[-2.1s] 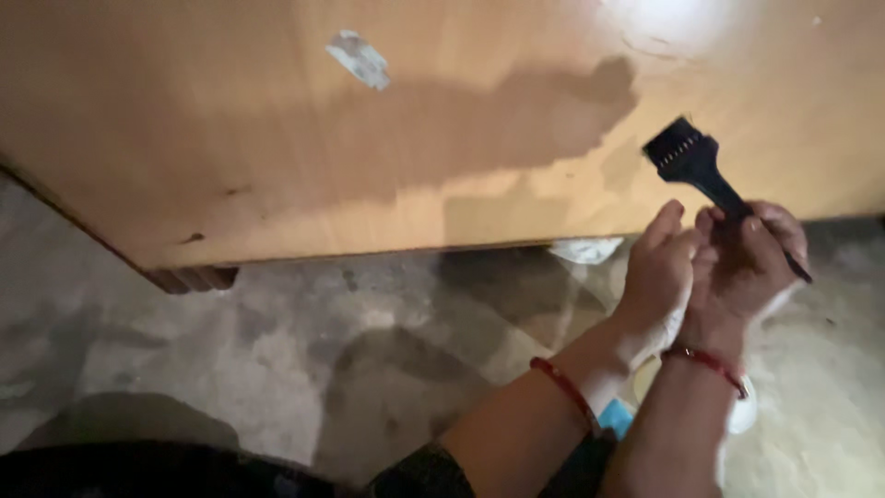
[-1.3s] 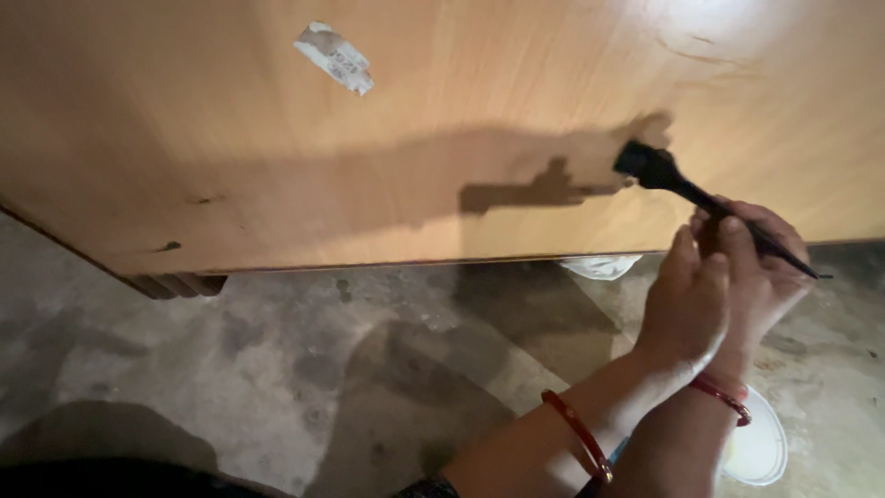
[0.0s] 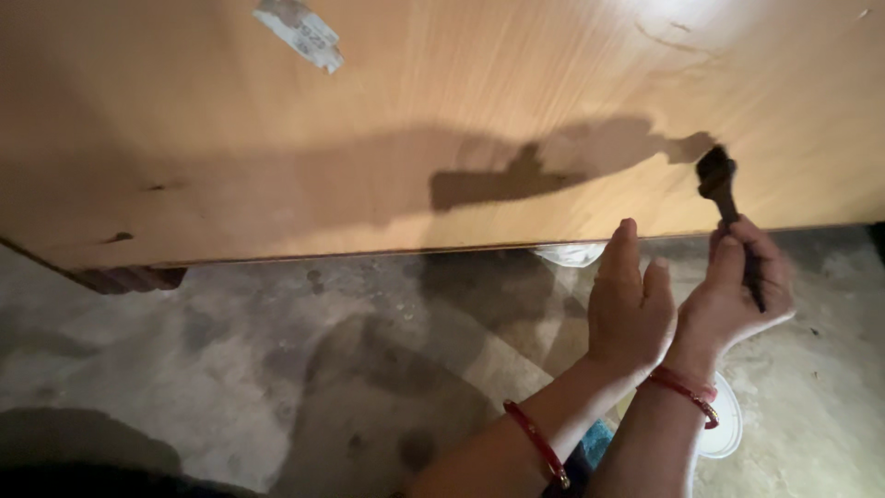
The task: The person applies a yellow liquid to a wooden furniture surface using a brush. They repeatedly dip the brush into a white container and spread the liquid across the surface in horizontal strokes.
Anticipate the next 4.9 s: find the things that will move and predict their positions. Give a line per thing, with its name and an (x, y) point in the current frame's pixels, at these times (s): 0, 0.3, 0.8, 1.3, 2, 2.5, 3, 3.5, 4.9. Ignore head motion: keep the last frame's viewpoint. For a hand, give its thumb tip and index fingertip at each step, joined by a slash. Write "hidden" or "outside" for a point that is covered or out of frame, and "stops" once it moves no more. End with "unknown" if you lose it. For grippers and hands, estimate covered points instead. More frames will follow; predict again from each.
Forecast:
black brush: (729, 214) (694, 224) (640, 232) (636, 238) (681, 240) (569, 246) (671, 258) (556, 248) (649, 246)
left hand: (659, 265)/(626, 224) (599, 260)/(578, 209) (563, 261)/(548, 195) (551, 259)/(538, 199) (589, 293)/(580, 231) (571, 277)/(559, 227) (597, 294)/(585, 247) (578, 289)/(578, 247) (587, 274)/(571, 233)
right hand: (735, 237)/(735, 225) (691, 242)/(702, 231) (658, 255)/(663, 241) (639, 254)/(643, 241) (682, 257)/(685, 245) (583, 262)/(580, 247) (678, 269)/(680, 258) (575, 257)/(570, 245) (655, 255)/(656, 241)

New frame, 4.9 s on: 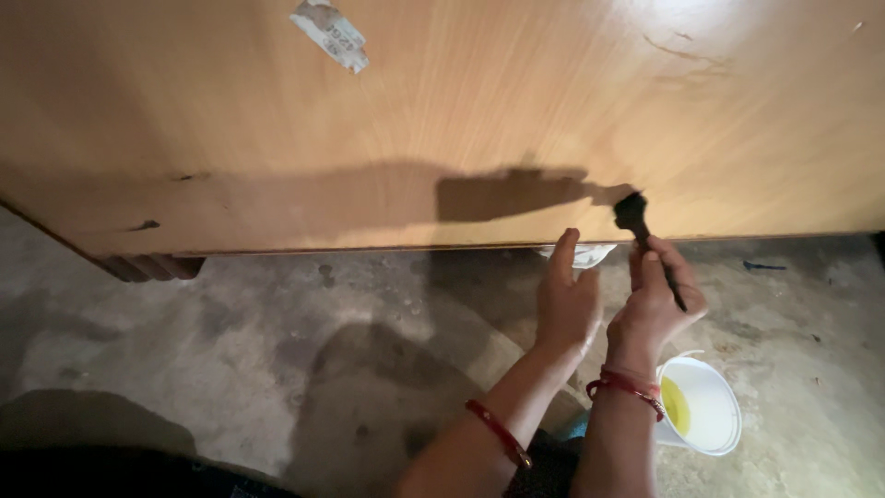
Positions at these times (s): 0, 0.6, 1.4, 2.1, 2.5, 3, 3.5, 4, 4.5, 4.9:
black brush: (647, 243) (655, 241) (600, 229) (568, 232) (651, 229) (581, 227) (671, 232) (586, 219) (642, 222) (570, 215)
left hand: (587, 270)/(572, 231) (576, 272)/(559, 235) (581, 272)/(563, 234) (567, 269)/(552, 233) (559, 278)/(548, 241) (562, 262)/(547, 219) (555, 263)/(544, 231) (548, 268)/(541, 240) (553, 263)/(545, 232) (544, 273)/(537, 242)
right hand: (653, 252)/(654, 239) (665, 253)/(663, 242) (623, 245)/(620, 230) (585, 239)/(580, 226) (662, 237)/(663, 229) (591, 242)/(590, 230) (675, 244)/(680, 233) (603, 239)/(607, 229) (638, 237)/(643, 226) (585, 235)/(581, 227)

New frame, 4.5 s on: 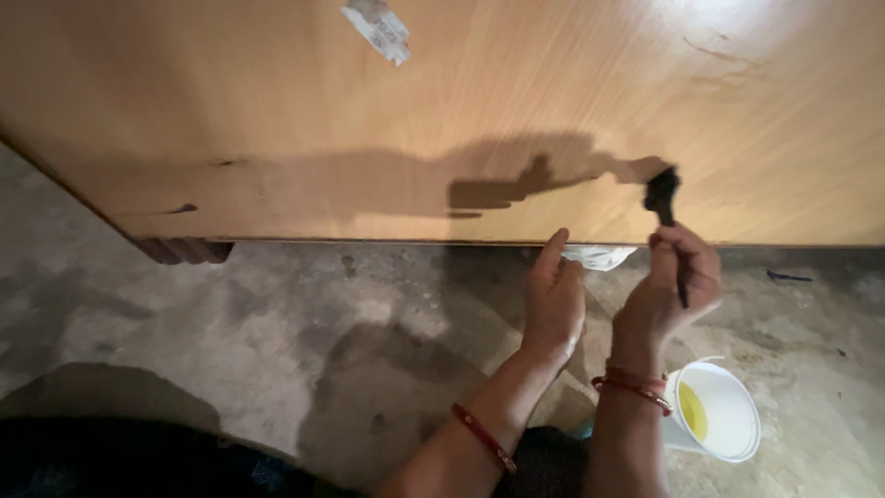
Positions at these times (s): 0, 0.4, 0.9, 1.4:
black brush: (668, 227) (595, 217) (673, 234) (564, 237)
right hand: (663, 242)/(669, 230) (609, 238)/(606, 230) (667, 249)/(669, 238) (580, 266)/(581, 249)

